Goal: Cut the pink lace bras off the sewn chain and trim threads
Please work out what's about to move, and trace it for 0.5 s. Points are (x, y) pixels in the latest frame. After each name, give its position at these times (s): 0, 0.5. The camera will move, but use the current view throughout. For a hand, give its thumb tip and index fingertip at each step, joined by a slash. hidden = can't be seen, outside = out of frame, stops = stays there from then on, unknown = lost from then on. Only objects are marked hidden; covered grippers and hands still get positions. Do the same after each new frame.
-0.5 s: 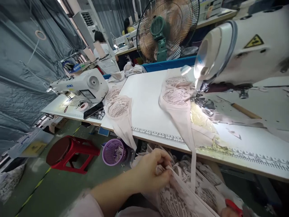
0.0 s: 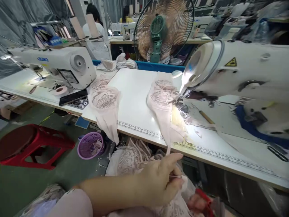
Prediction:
left hand: (179, 182)/(184, 156) (174, 175)/(176, 155)

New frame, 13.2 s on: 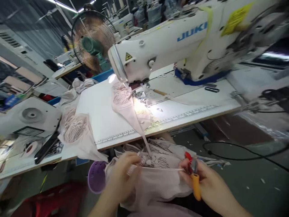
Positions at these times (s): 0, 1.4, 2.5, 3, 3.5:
red and orange handled scissors: hidden (186, 171) (203, 165) (197, 167) (161, 171)
pink lace bra: (156, 184) (167, 176) (170, 173) (165, 176) (139, 187)
left hand: (137, 164)/(139, 160) (162, 157)/(159, 161) (164, 157)/(157, 161) (153, 163)/(154, 157) (109, 179)/(112, 182)

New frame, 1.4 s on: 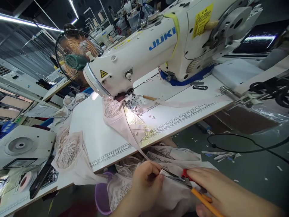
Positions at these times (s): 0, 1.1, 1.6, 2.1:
red and orange handled scissors: (190, 184) (205, 177) (201, 176) (164, 188)
pink lace bra: (169, 196) (172, 192) (168, 194) (143, 211)
left hand: (160, 175)/(157, 181) (161, 175)/(154, 181) (152, 182)/(152, 175) (110, 204)/(116, 207)
right hand: (193, 207)/(193, 191) (191, 190)/(188, 175) (202, 182)/(204, 185) (166, 182)/(170, 190)

